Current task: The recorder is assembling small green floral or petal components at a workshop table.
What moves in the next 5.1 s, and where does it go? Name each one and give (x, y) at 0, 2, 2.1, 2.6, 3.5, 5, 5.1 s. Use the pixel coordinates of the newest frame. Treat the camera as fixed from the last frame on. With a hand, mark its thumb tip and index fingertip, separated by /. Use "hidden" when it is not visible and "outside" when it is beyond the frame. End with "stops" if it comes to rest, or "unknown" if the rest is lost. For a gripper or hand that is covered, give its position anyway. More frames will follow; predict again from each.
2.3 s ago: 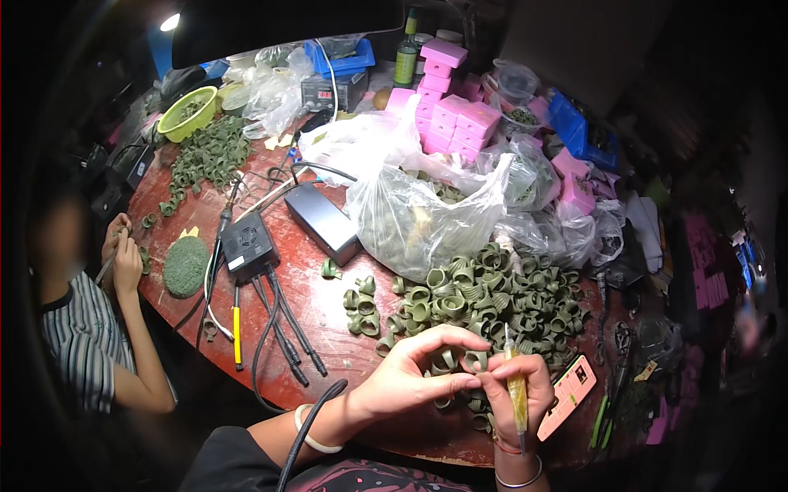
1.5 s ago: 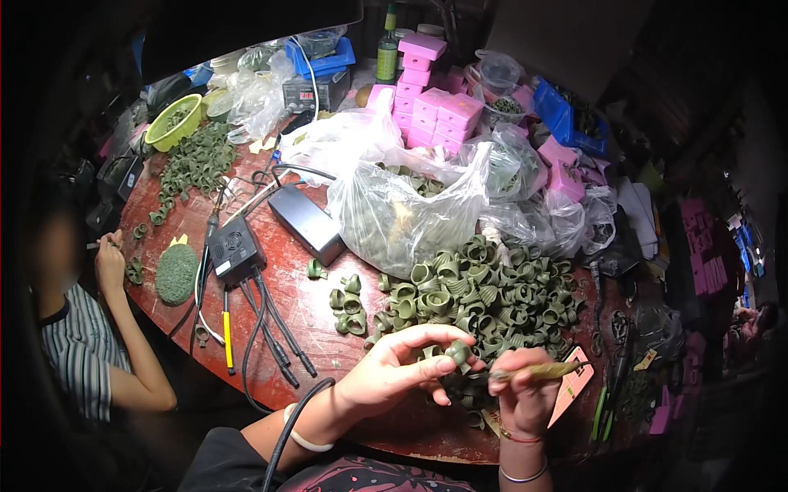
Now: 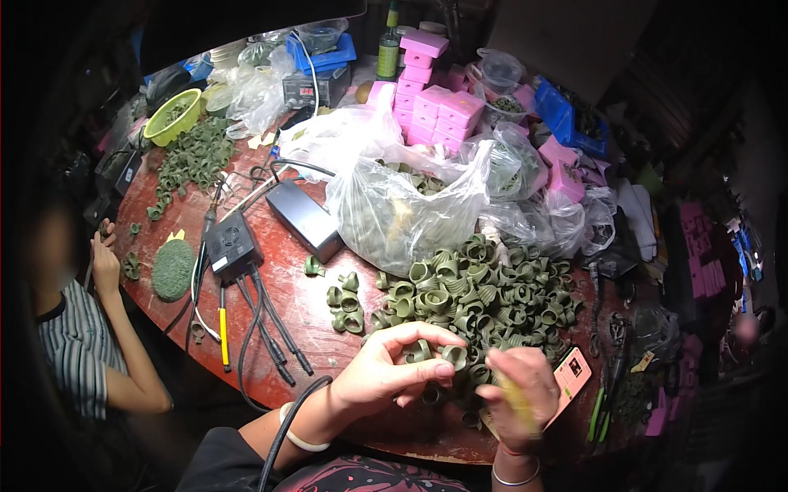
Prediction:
yellow-wrapped carving tool: (517, 401) (542, 383) (548, 390) (545, 366) (546, 391) (526, 401) (537, 395)
right hand: (472, 386)/(486, 361) (501, 377)/(502, 355) (534, 389)/(512, 362) (551, 371)/(523, 365) (527, 391)/(511, 358) (482, 394)/(490, 378) (490, 387)/(497, 370)

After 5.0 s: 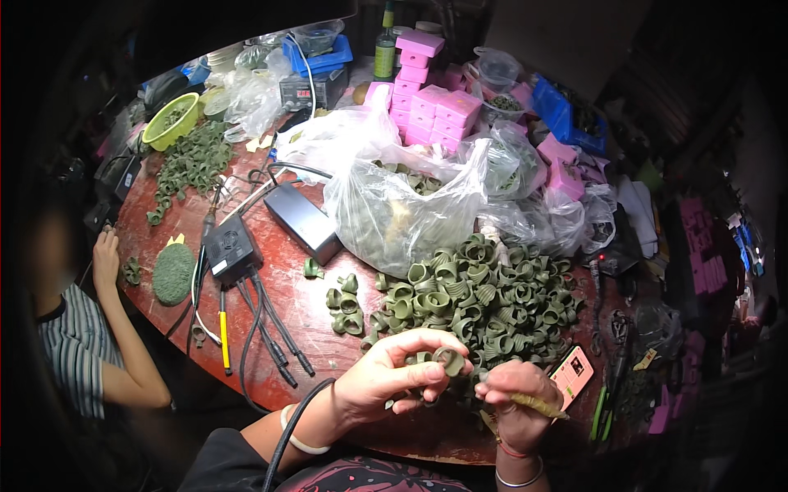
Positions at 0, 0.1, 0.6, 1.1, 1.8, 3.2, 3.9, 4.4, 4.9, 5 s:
yellow-wrapped carving tool: (527, 401) (538, 395) (525, 396) (520, 398) (489, 374) (511, 392) (537, 402) (530, 399) (531, 402) (527, 406)
green wax ring: hidden hidden hidden hidden hidden (470, 369) (456, 371) (452, 372) (451, 361) (449, 361)
handful of green wax rings: (417, 362) (417, 361) (417, 361) (416, 372) (404, 349) (420, 361) (420, 364) (418, 363) (418, 355) (417, 355)
left hand: (440, 368)/(459, 350) (439, 370)/(457, 349) (445, 385)/(454, 348) (459, 393)/(464, 357) (433, 347)/(434, 340) (454, 379)/(458, 354) (445, 388)/(450, 359) (439, 391)/(448, 357) (436, 381)/(443, 346) (435, 377)/(446, 344)
right hand: (482, 395)/(490, 379) (490, 388)/(497, 370) (495, 399)/(488, 377) (470, 396)/(479, 379) (476, 349)/(484, 340) (469, 380)/(482, 367) (498, 402)/(497, 378) (489, 398)/(489, 382) (481, 393)/(491, 377) (478, 394)/(489, 379)

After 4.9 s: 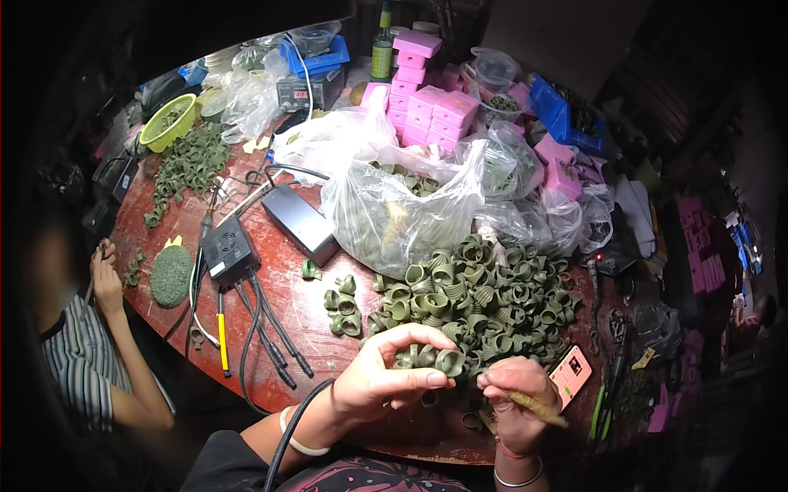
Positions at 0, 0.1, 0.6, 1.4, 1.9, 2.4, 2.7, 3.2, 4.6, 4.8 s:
yellow-wrapped carving tool: (529, 403) (525, 407) (534, 375) (526, 375) (527, 378) (501, 362) (488, 366) (545, 387) (551, 386) (561, 383)
green wax ring: (449, 363) (447, 363) (371, 376) hidden hidden hidden hidden hidden hidden hidden
handful of green wax rings: (416, 358) (415, 358) (335, 382) (270, 273) stops
small cluster of green wax rings: (342, 307) (342, 307) (342, 307) (342, 307) (374, 324) (441, 319) hidden hidden hidden hidden
green wax ring: hidden hidden hidden hidden hidden hidden (439, 313) (471, 358) (448, 353) (451, 332)
left hand: (434, 383)/(441, 348) (434, 379)/(444, 346) (370, 395)/(369, 368) (294, 289)/(285, 269) (350, 322)/(351, 290) (423, 330)/(420, 303) (424, 327)/(424, 317) (458, 370)/(476, 336) (454, 367)/(454, 352) (452, 353)/(461, 345)
right hand: (479, 395)/(489, 379) (476, 396)/(487, 381) (497, 357)/(503, 346) (483, 359)/(490, 349) (484, 361)/(492, 349) (495, 333)/(508, 314) (482, 335)/(485, 325) (529, 374)/(508, 351) (521, 372)/(522, 356) (532, 372)/(533, 357)

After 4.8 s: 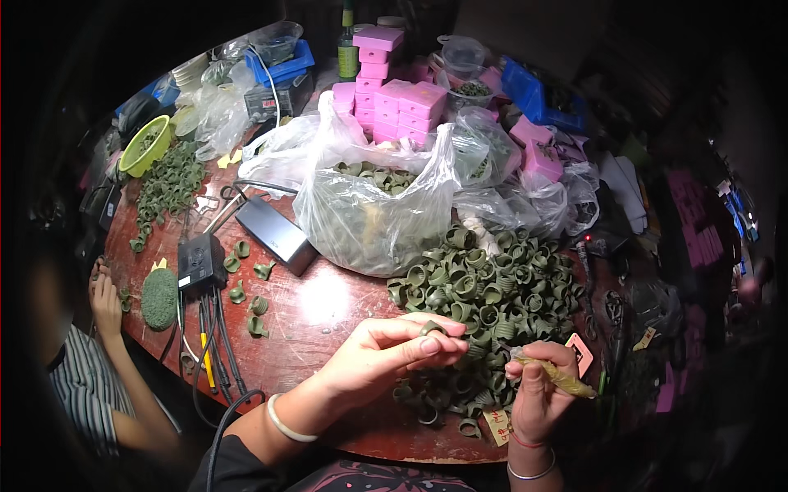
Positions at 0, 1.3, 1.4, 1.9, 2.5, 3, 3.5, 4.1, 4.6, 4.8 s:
yellow-wrapped carving tool: (558, 376) (530, 389) (529, 386) (529, 405) (532, 396) (554, 366) (525, 384) (557, 385) (534, 373) (503, 419)
green wax ring: (433, 331) (454, 355) (454, 359) (452, 354) (453, 359) (449, 356) (415, 350) (415, 353) (420, 357) (414, 350)
green wax ring: hidden hidden hidden hidden hidden hidden (493, 348) (458, 353) (457, 362) (453, 350)
left hand: (437, 354)/(445, 344) (433, 358)/(458, 333) (436, 363)/(459, 339) (435, 353)/(457, 332) (434, 353)/(461, 336) (434, 350)/(452, 335) (450, 348)/(460, 340) (445, 365)/(458, 333) (445, 376)/(464, 346) (440, 360)/(460, 334)
right hand: (525, 367)/(525, 350) (487, 384)/(492, 368) (494, 388)/(495, 371) (483, 380)/(496, 368) (485, 384)/(498, 373) (529, 364)/(516, 356) (484, 362)/(512, 355) (555, 385)/(524, 345) (493, 383)/(496, 363) (471, 384)/(485, 373)

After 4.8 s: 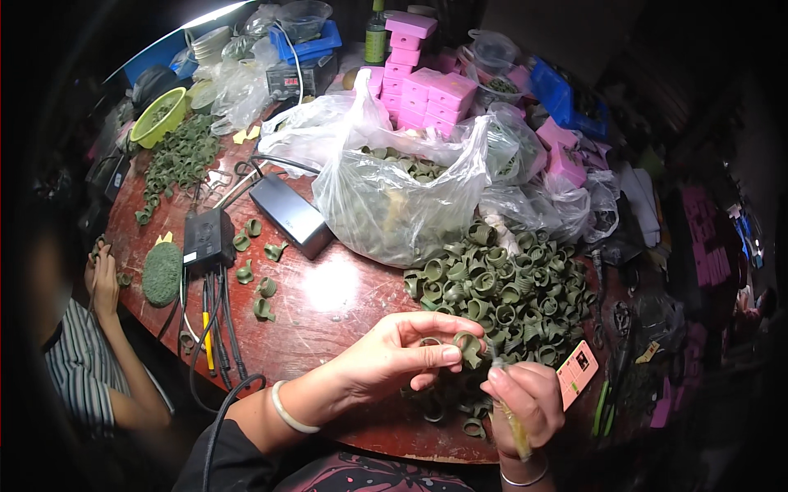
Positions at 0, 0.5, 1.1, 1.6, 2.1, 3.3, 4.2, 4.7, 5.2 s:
yellow-wrapped carving tool: (513, 422) (546, 397) (539, 417) (564, 388) (540, 400) (546, 395) (537, 396) (516, 370) (524, 391)
green wax ring: (468, 348) (468, 353) (467, 354) (463, 336) (465, 353) (464, 359) (464, 354) (434, 338) (436, 358)
left hand: (456, 358)/(476, 332) (454, 360)/(479, 334) (454, 357)/(478, 336) (455, 344)/(458, 347) (453, 369)/(460, 335) (448, 362)/(472, 340) (451, 378)/(457, 338) (432, 308)/(450, 322) (474, 378)/(485, 344)
right hand: (483, 384)/(499, 373) (500, 391)/(512, 375) (496, 379)/(516, 372) (527, 370)/(536, 356) (485, 388)/(498, 372) (499, 387)/(511, 372) (501, 389)/(502, 372) (499, 351)/(505, 338) (483, 368)/(501, 357)

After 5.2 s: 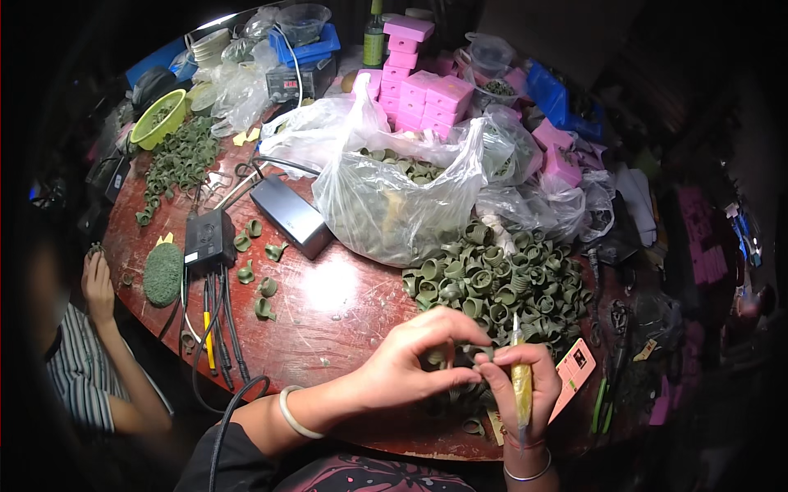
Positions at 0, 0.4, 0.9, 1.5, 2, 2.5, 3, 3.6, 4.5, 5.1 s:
yellow-wrapped carving tool: (522, 387) (540, 394) (526, 407) (548, 387) (500, 403) (550, 378) (532, 409) (533, 376) (540, 369) (563, 391)
green wax ring: (436, 355) (434, 342) (434, 339) (436, 343) (436, 356) hidden hidden hidden hidden hidden
green wax ring: (481, 355) (469, 348) (466, 345) (468, 354) (474, 361) (474, 355) (467, 353) (432, 331) hidden hidden
green wax ring: hidden hidden hidden hidden hidden hidden hidden (512, 324) (470, 366) (473, 366)
left hand: (473, 375)/(484, 341) (464, 369)/(471, 331) (456, 358)/(472, 331) (461, 360)/(478, 347) (466, 374)/(477, 346) (459, 345)/(483, 334) (454, 336)/(479, 341) (456, 338)/(466, 332) (459, 344)/(478, 354) (455, 347)/(475, 349)
right hand: (482, 365)/(500, 355) (523, 393)/(522, 360) (478, 388)/(501, 375) (503, 365)/(518, 352) (469, 381)/(480, 368) (519, 379)/(517, 360) (479, 386)/(501, 369) (517, 344)/(524, 320) (510, 379)/(507, 363) (529, 358)/(533, 344)

